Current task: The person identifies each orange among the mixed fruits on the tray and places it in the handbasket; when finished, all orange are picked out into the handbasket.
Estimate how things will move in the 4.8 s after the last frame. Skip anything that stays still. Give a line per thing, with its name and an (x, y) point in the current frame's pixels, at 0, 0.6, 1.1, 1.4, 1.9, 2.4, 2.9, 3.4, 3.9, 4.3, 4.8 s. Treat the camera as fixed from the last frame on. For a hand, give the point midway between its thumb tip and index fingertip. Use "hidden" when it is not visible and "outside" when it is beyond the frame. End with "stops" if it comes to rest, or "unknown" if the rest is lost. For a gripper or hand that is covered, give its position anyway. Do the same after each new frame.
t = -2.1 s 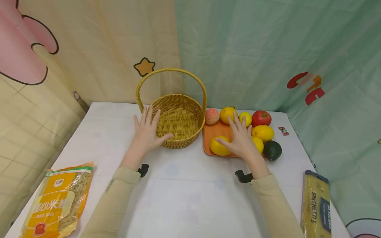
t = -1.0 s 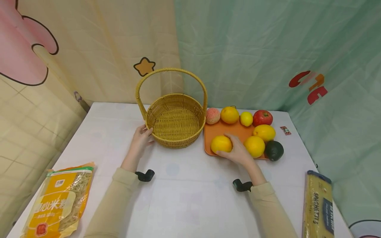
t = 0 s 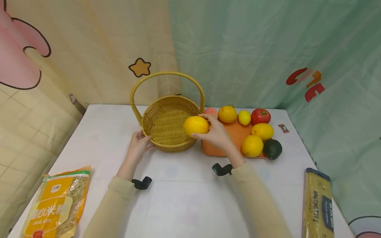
yellow-orange oval orange: (196, 126) (167, 129) (161, 133) (161, 134) stops
yellow-orange round orange: (252, 146) (252, 146) (252, 146) (252, 146) (252, 146) (252, 146) (252, 146) (251, 145) (250, 144) (250, 144) (237, 130)
right hand: (194, 125) (164, 128) (158, 132) (159, 131) (168, 126) (204, 128) (246, 134) (253, 139) (251, 142) (250, 142) (236, 128)

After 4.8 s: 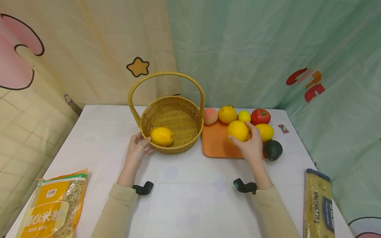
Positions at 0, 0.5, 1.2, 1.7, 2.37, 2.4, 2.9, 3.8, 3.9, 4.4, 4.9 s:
yellow-orange round orange: (238, 132) (203, 121) (181, 125) (181, 129) (181, 133) (181, 133) (185, 134) stops
right hand: (237, 129) (202, 118) (177, 123) (176, 128) (177, 132) (177, 133) (180, 127) (245, 115) (253, 115) (268, 119) (266, 126)

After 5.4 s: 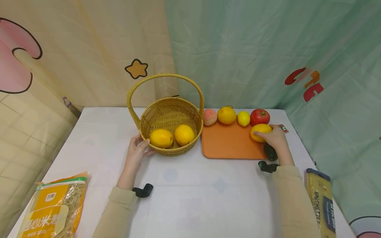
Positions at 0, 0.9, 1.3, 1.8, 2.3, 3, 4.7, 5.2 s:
yellow oval orange: (261, 133) (236, 122) (215, 120) (190, 119) (183, 114) (182, 115) (185, 118) (185, 118)
right hand: (262, 128) (240, 118) (217, 117) (190, 116) (182, 109) (180, 112) (216, 112) (233, 111)

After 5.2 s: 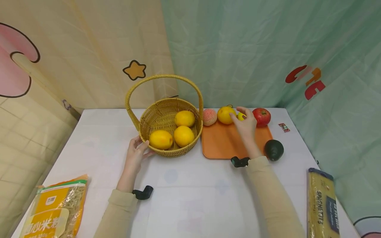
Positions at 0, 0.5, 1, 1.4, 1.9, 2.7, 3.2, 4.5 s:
yellow-orange round orange: (226, 115) (226, 115) (225, 115) (225, 115) (227, 116) (204, 115) (175, 116) (160, 122)
right hand: (233, 111) (230, 112) (225, 113) (225, 113) (227, 115) (207, 112) (176, 112) (164, 121)

